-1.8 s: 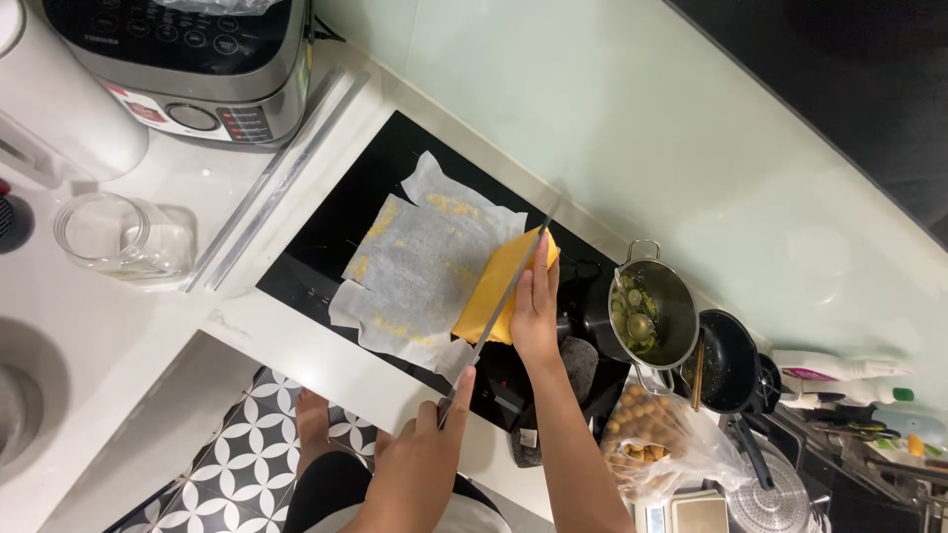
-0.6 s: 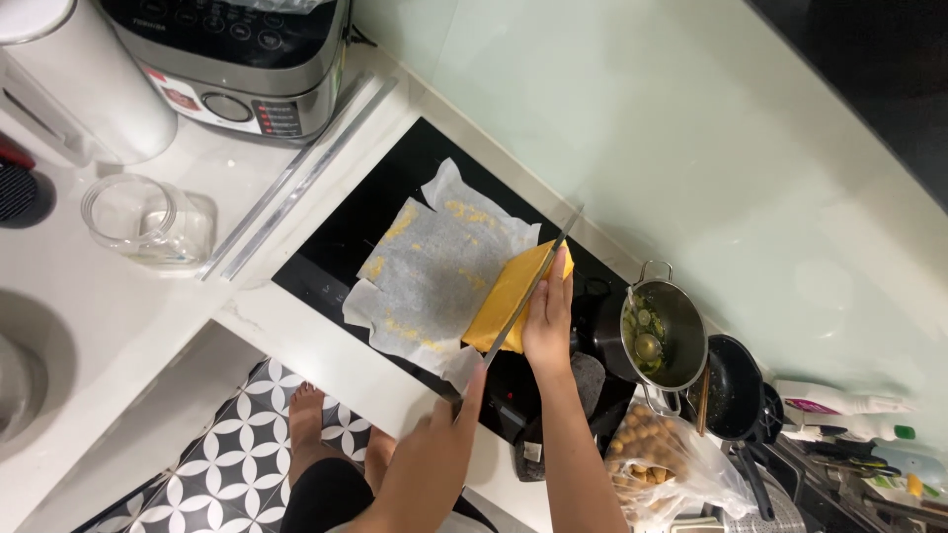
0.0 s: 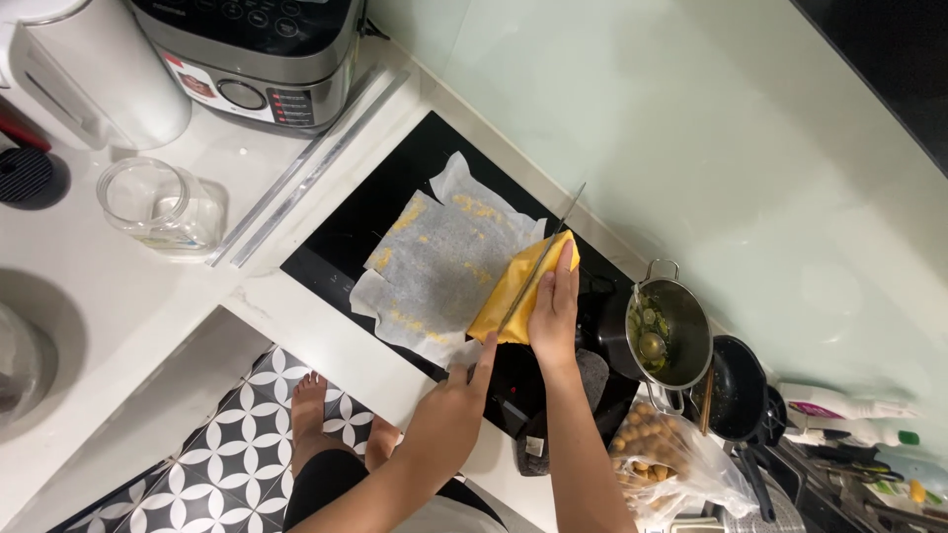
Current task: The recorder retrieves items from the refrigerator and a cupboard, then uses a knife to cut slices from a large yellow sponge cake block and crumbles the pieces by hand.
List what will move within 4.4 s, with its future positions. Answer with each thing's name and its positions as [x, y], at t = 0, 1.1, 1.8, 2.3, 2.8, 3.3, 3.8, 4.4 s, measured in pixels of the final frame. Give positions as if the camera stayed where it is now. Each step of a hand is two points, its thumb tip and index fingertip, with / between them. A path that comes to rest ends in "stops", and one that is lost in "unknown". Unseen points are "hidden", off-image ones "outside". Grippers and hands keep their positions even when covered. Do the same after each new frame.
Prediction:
long serrated knife: [518, 299] [488, 335] [469, 343] [459, 349] [496, 340] [524, 296] stops
left hand: [455, 416]/[477, 345] [422, 452]/[444, 383] [406, 450]/[430, 395] [417, 454]/[423, 400] [419, 468]/[446, 408] [456, 422]/[481, 356] [457, 416]/[482, 350] [458, 408]/[477, 349]
right hand: [550, 273]/[569, 243] [553, 278]/[573, 247] [552, 283]/[570, 251] [557, 281]/[587, 253] [552, 269]/[569, 238] [549, 271]/[563, 237] [548, 272]/[564, 240] [553, 275]/[571, 245]

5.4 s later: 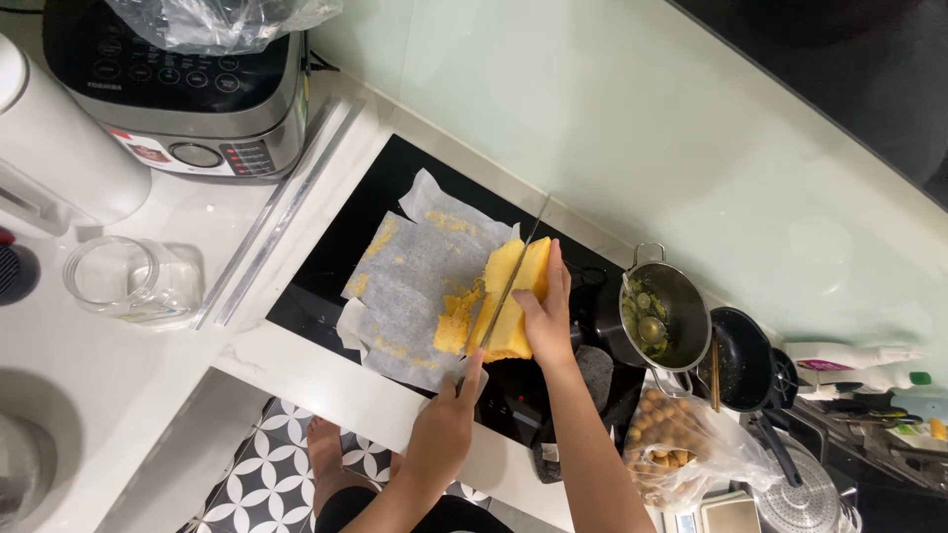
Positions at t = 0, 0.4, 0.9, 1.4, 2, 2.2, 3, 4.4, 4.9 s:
yellow sponge cake block: [518, 299] [515, 301] [512, 302] [506, 303] [499, 306] [504, 305] [506, 310] [497, 348] [528, 348]
long serrated knife: [501, 303] [489, 322] [481, 324] [476, 323] [444, 381] [428, 387] [445, 381] [306, 260] [306, 260]
sheet of parchment paper: [416, 281] [416, 281] [416, 281] [416, 281] [416, 281] [416, 281] [416, 281] [416, 281] [354, 193]
left hand: [455, 421]/[465, 359] [453, 434]/[461, 373] [453, 436]/[456, 376] [447, 436]/[451, 378] [422, 461]/[427, 411] [401, 479]/[402, 431] [402, 490]/[413, 441] [443, 371]/[456, 338] [372, 278]/[393, 256]
right hand: [519, 294]/[556, 242] [518, 300]/[554, 243] [516, 298]/[554, 244] [515, 298]/[550, 246] [516, 298]/[551, 246] [520, 295]/[571, 260] [527, 290]/[543, 269] [536, 360]/[516, 337] [533, 342]/[531, 320]

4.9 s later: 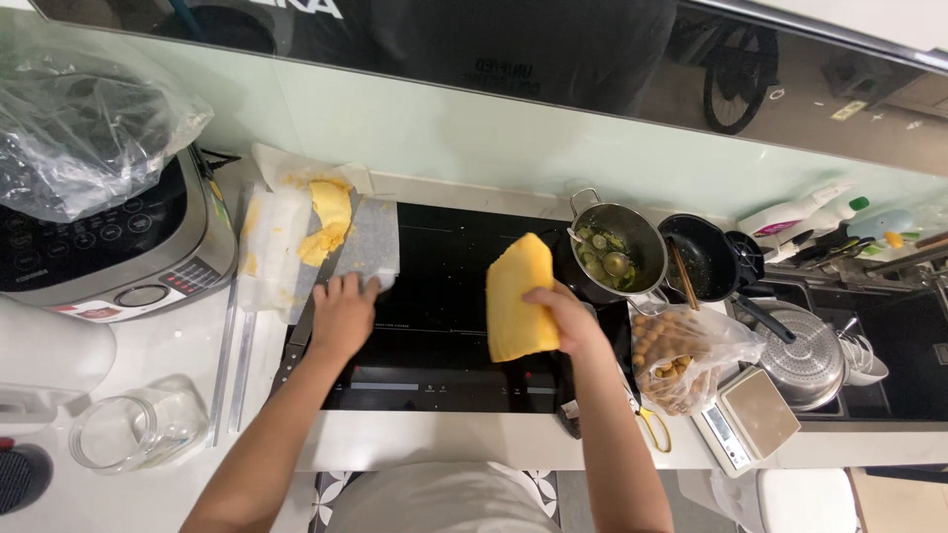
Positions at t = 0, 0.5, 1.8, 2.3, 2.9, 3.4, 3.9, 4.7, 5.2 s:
yellow sponge cake block: [521, 299] [452, 312] [444, 305] stops
long serrated knife: [302, 326] [302, 326] [302, 326] [302, 326] [302, 326] [302, 326] [302, 326] [307, 307] [299, 320]
sheet of parchment paper: [315, 241] [301, 222] [310, 236] [310, 236] [339, 249] [317, 247] stops
left hand: [367, 306]/[376, 279] [344, 260]/[343, 250] [363, 271]/[341, 238] [350, 246]/[334, 221] [358, 282]/[352, 273] [441, 328]/[423, 285] [448, 328]/[425, 279] [280, 314]/[280, 310] [338, 291]/[342, 244]
right hand: [526, 294]/[517, 277] [397, 326]/[444, 263] [412, 197]/[371, 209] [399, 199]/[364, 222] [416, 227]/[416, 212] [451, 311]/[460, 270] [444, 324]/[448, 278] [347, 242]/[337, 227] [365, 222]/[342, 246]

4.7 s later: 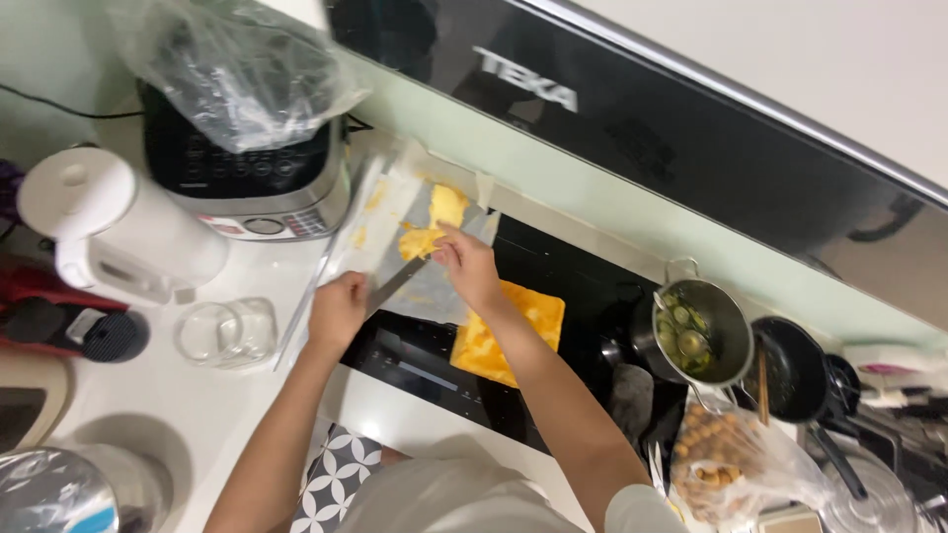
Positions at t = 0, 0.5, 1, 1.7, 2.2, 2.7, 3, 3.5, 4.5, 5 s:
long serrated knife: [391, 287] [380, 295] [380, 295] [380, 295] [380, 295] [380, 295] [380, 295] [380, 295] [380, 295] [409, 259]
left hand: [366, 284]/[366, 280] [421, 281]/[441, 241] [435, 298]/[448, 251] [443, 299]/[443, 249] [505, 333]/[494, 281] [508, 356]/[502, 294] [495, 392]/[499, 327] [494, 353]/[493, 316] [450, 251]/[449, 247] [380, 275]/[384, 267]
right hand: [446, 242]/[443, 226] [464, 225]/[436, 239] [481, 209]/[440, 233] [486, 212]/[444, 231] [518, 302]/[535, 272] [517, 346]/[535, 303] [521, 374]/[532, 324] [561, 336]/[560, 315] [487, 242]/[491, 232] [456, 240]/[457, 215]

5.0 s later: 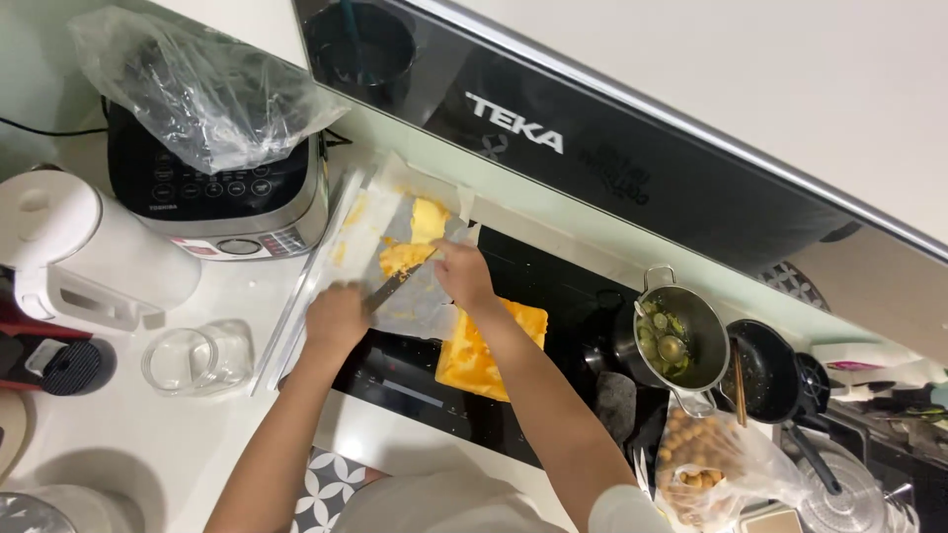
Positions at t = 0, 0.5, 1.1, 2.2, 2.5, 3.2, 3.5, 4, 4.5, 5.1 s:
long serrated knife: [385, 290] [384, 293] [356, 294] [368, 282] stops
sheet of parchment paper: [400, 246] [400, 246] [391, 254] [406, 243] [406, 243] [408, 227] [406, 219] stops
long metal guide bar: [302, 323] [302, 323] [302, 323] [369, 271] [464, 250] [487, 299] [466, 297] [464, 292] [495, 300] [487, 292]
long metal guide bar: [301, 287] [301, 287] [301, 287] [301, 287] [301, 287] [301, 287] [301, 287] [323, 278] [468, 413] [457, 393]
left hand: [357, 305]/[361, 296] [358, 357]/[359, 331] [334, 377]/[339, 329] [352, 364]/[347, 368] [415, 313]/[409, 314] [441, 294]/[443, 279] [333, 307]/[328, 294] [305, 349]/[292, 342] [358, 417]/[368, 399] [383, 376]/[391, 366]
right hand: [433, 266]/[433, 240] [452, 247]/[457, 225] [406, 284]/[406, 249] [486, 297]/[484, 295] [487, 305]/[486, 302] [540, 306]/[533, 303] [562, 328]/[551, 315] [552, 319]/[543, 310] [595, 332]/[591, 325] [537, 425]/[542, 413]

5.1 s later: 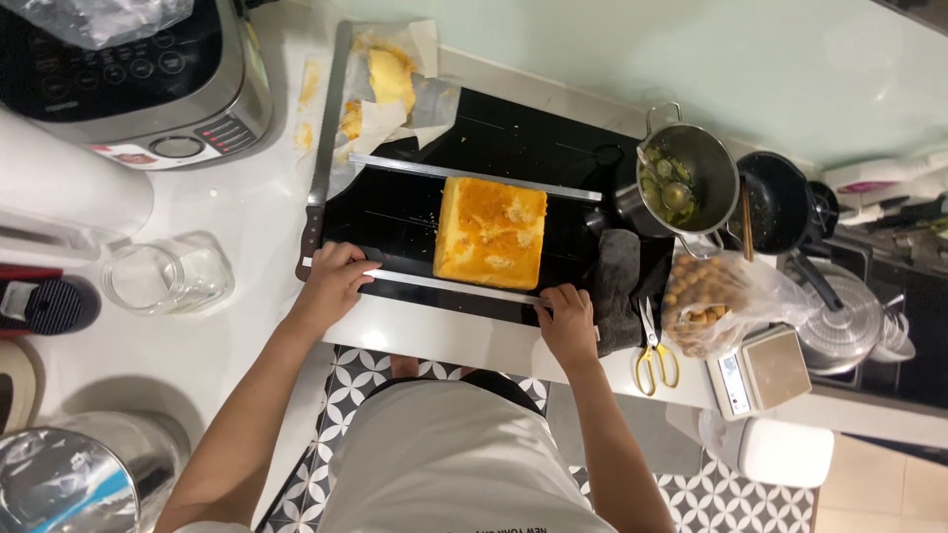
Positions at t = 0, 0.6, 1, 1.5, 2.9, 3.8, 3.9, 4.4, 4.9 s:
long serrated knife: [323, 155] [323, 155] [281, 168] [345, 277] [370, 264] [381, 272] [386, 281] [410, 307] [423, 301]
long metal guide bar: [452, 286] [444, 284] [429, 285] stops
left hand: [373, 279]/[379, 268] [376, 282]/[377, 269] [304, 268]/[280, 226] [369, 370]/[362, 350] [404, 353]/[400, 323] [413, 347]/[409, 317] [415, 355]/[411, 325] [426, 369]/[418, 339] [439, 342]/[417, 308]
right hand: [540, 309]/[543, 297] [549, 300]/[549, 291] [544, 273]/[543, 260] [444, 207]/[456, 168] [428, 225]/[452, 167] [431, 229]/[453, 168] [430, 228]/[452, 168] [427, 228]/[450, 168] [426, 223]/[458, 151]

